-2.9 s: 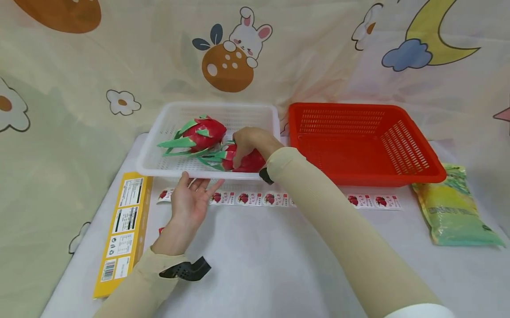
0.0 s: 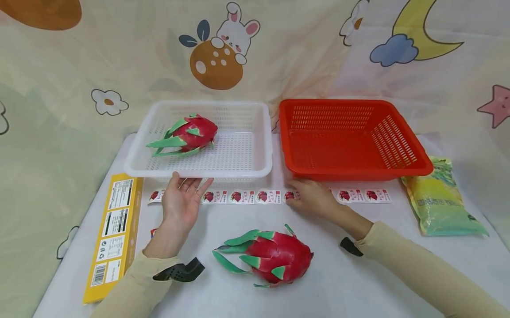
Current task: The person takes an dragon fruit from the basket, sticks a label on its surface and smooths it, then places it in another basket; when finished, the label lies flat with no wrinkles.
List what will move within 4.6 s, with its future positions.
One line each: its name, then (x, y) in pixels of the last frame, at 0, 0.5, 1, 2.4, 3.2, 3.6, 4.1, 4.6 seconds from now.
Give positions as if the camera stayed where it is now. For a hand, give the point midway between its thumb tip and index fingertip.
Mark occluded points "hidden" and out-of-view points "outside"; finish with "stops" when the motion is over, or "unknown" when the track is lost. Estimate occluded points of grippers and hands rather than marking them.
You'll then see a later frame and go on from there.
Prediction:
white dragon fruit label sticker: (294, 196) (294, 196) (296, 196) (298, 244) (297, 244) (295, 247) (293, 253) (291, 253)
left hand: (180, 166) (234, 189) (255, 213) (278, 247) (278, 250) (276, 253) (280, 256) (278, 258)
right hand: (289, 194) (288, 198) (297, 199) (307, 233) (302, 239) (293, 238) (293, 239) (293, 245)

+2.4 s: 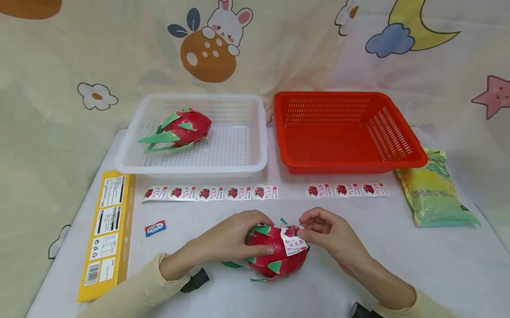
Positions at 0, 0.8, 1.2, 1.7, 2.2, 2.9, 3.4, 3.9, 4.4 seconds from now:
red dragon fruit with green leaves: (273, 252) (271, 253) (271, 254) (272, 257) (270, 257) (268, 258) (269, 258) (269, 258) (319, 159)
white dragon fruit label sticker: (293, 240) (292, 240) (291, 243) (288, 249) (286, 250) (285, 250) (284, 250) (284, 252) (343, 152)
left hand: (274, 242) (274, 246) (272, 249) (275, 252) (274, 254) (270, 258) (265, 259) (269, 256) (320, 161)
right hand: (302, 228) (297, 234) (289, 233) (289, 234) (289, 240) (297, 241) (384, 166) (397, 160) (398, 161)

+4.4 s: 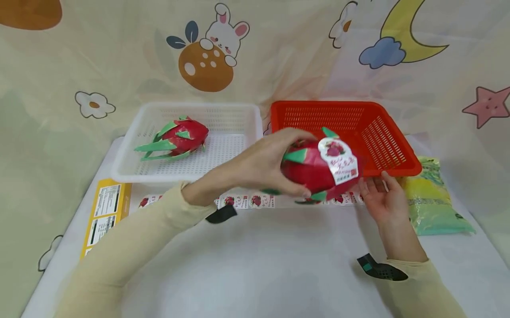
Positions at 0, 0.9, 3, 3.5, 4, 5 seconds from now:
red dragon fruit with green leaves: (316, 166) (336, 121) (317, 132) stops
white dragon fruit label sticker: (339, 160) (352, 115) (334, 122) stops
left hand: (316, 168) (342, 120) (153, 158) (140, 170) (141, 167) (143, 171)

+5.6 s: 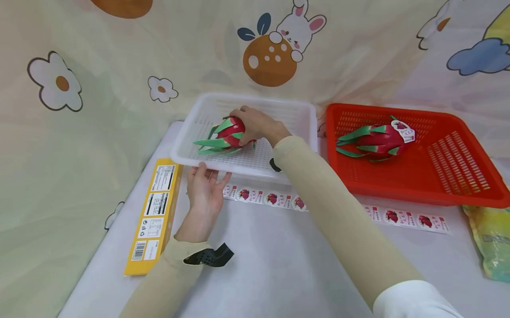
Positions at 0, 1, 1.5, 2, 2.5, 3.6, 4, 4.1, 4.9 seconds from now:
red dragon fruit with green leaves: (229, 133) (312, 220) (316, 269) (312, 276) (313, 271) stops
left hand: (201, 157) (203, 157) (204, 156) (204, 156) (204, 156) (205, 157) (247, 188) (262, 197) (288, 200)
right hand: (236, 129) (319, 219) (324, 274) (322, 281) (324, 275) (373, 232) (333, 209) (325, 206) (313, 199)

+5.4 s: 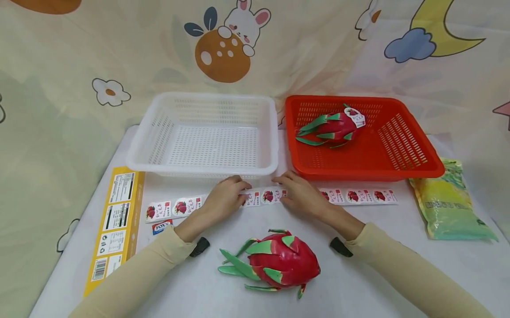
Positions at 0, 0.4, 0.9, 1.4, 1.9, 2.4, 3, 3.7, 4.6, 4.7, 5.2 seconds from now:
white dragon fruit label sticker: (273, 196) (273, 196) (262, 200) (271, 201) (292, 204) (320, 216) (314, 262) (311, 269) stops
left hand: (250, 193) (249, 195) (250, 197) (251, 197) (247, 194) (249, 196) (287, 257) stops
right hand: (278, 193) (279, 197) (265, 208) (271, 210) (295, 204) (324, 213) (319, 253) (310, 258) (308, 246) (309, 247) (307, 253)

